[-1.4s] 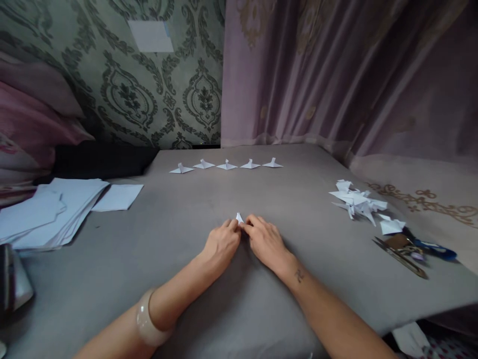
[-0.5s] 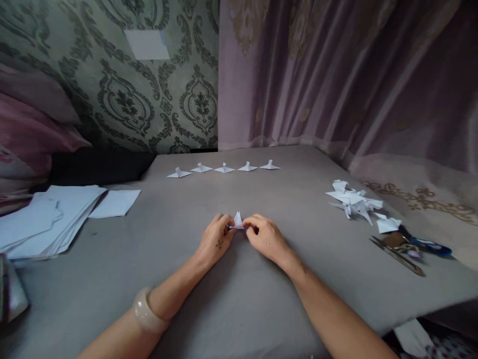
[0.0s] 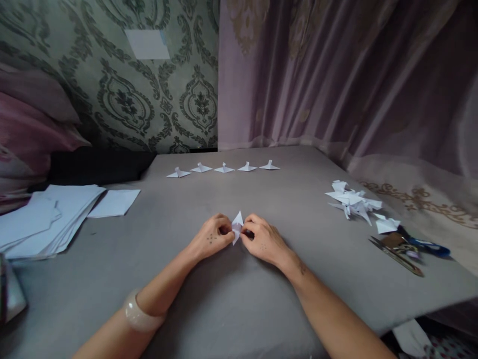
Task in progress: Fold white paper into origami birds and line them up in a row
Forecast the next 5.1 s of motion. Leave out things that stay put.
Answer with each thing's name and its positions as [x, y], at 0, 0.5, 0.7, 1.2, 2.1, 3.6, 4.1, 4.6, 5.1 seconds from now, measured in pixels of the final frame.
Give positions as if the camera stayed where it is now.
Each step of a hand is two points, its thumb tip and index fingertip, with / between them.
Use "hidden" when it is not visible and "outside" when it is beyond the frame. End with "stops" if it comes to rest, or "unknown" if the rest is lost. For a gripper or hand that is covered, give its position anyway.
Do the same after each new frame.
left hand: [230, 234]/[231, 236] [230, 231]/[236, 222] [232, 230]/[238, 225] [234, 225]/[235, 228] [210, 200]/[217, 206] [230, 223]/[234, 211] [209, 208]/[215, 202] [232, 223]/[234, 216] [228, 220]/[237, 215]
right hand: [245, 234]/[243, 235] [240, 233]/[240, 229] [242, 229]/[238, 230] [240, 224]/[238, 225] [255, 214]/[248, 209] [251, 217]/[247, 212] stops

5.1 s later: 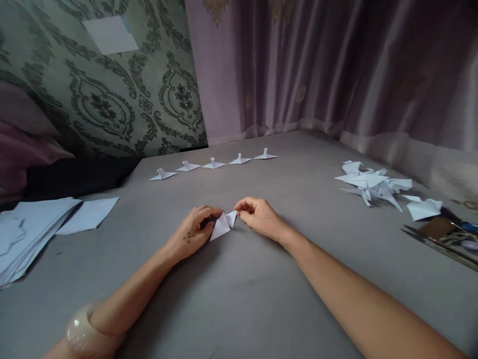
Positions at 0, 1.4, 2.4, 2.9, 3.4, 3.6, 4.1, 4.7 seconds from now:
left hand: [214, 223]/[226, 215] [225, 224]/[224, 230] [228, 225]/[231, 228] [228, 224]/[231, 226] [227, 222]/[229, 228] [227, 222]/[229, 230] [229, 223]/[233, 229] [223, 221]/[228, 228]
right hand: [240, 214]/[234, 211] [235, 221]/[231, 222] [229, 217]/[230, 228] [230, 220]/[230, 225] [224, 217]/[232, 225] [224, 218]/[233, 225] [230, 220]/[237, 225] [228, 222]/[228, 223]

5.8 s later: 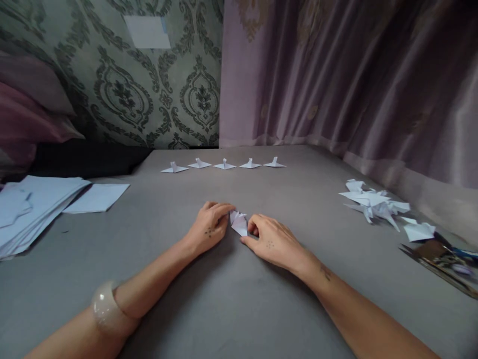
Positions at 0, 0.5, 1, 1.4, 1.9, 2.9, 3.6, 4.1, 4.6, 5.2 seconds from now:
left hand: [223, 216]/[237, 210] [233, 226]/[234, 233] [228, 208]/[230, 214] [244, 205]/[236, 217] [243, 211]/[239, 214] [231, 214]/[240, 203] [245, 216]/[244, 213] [245, 217]/[245, 216] [243, 215]/[246, 216] [245, 215]/[248, 221]
right hand: [245, 237]/[251, 234] [256, 221]/[254, 221] [244, 222]/[247, 227] [246, 224]/[247, 226] [246, 223]/[247, 226] [250, 222]/[250, 226] [255, 220]/[247, 219] [257, 220]/[249, 220] [255, 222]/[249, 220] [246, 208]/[248, 220]

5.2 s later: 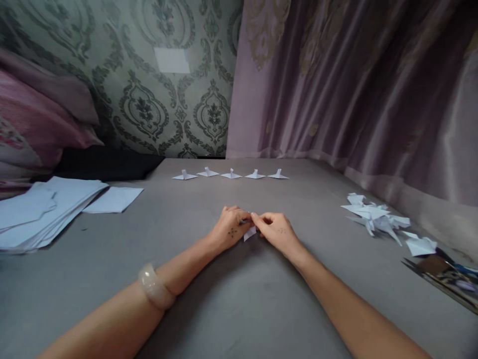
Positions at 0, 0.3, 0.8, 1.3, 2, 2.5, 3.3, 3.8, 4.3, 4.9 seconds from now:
left hand: [252, 222]/[254, 228] [252, 223]/[257, 226] [251, 222]/[256, 223] [252, 222]/[256, 223] [252, 220]/[253, 223] [253, 218]/[251, 222] [247, 219]/[253, 214] [246, 237]/[246, 243] [242, 227]/[249, 230] [253, 225]/[248, 226]
right hand: [253, 215]/[254, 227] [256, 219]/[255, 227] [256, 222]/[257, 224] [256, 224]/[261, 226] [256, 227]/[261, 229] [256, 223]/[254, 225] [267, 221]/[262, 226] [266, 229]/[257, 228] [258, 231]/[254, 233] [258, 229]/[253, 230]

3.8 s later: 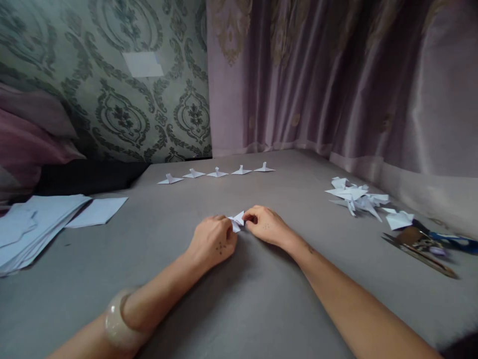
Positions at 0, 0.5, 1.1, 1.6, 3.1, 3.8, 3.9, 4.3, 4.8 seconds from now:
left hand: [229, 232]/[230, 237] [227, 222]/[235, 224] [237, 219]/[232, 221] [231, 221]/[234, 223] [229, 215]/[238, 214] [224, 214]/[230, 206] [222, 217]/[228, 212] [227, 221]/[235, 222] [227, 220]/[235, 221]
right hand: [250, 221]/[241, 221] [243, 224]/[239, 227] [242, 223]/[239, 224] [242, 223]/[239, 225] [238, 218]/[235, 218] [246, 223]/[242, 218] [244, 222]/[241, 220] [236, 221]/[239, 223] [249, 212]/[249, 215]

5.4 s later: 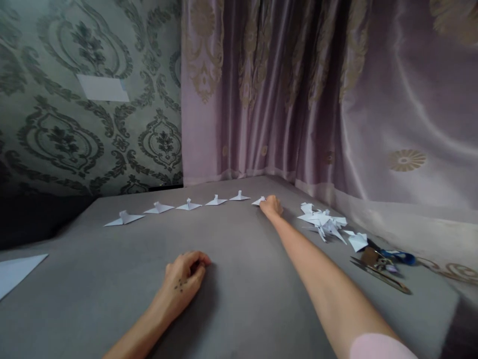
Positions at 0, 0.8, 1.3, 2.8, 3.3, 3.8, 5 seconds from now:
left hand: [201, 266]/[210, 267] [205, 263]/[211, 266] [205, 264]/[211, 266] [75, 304]/[93, 293] outside outside outside

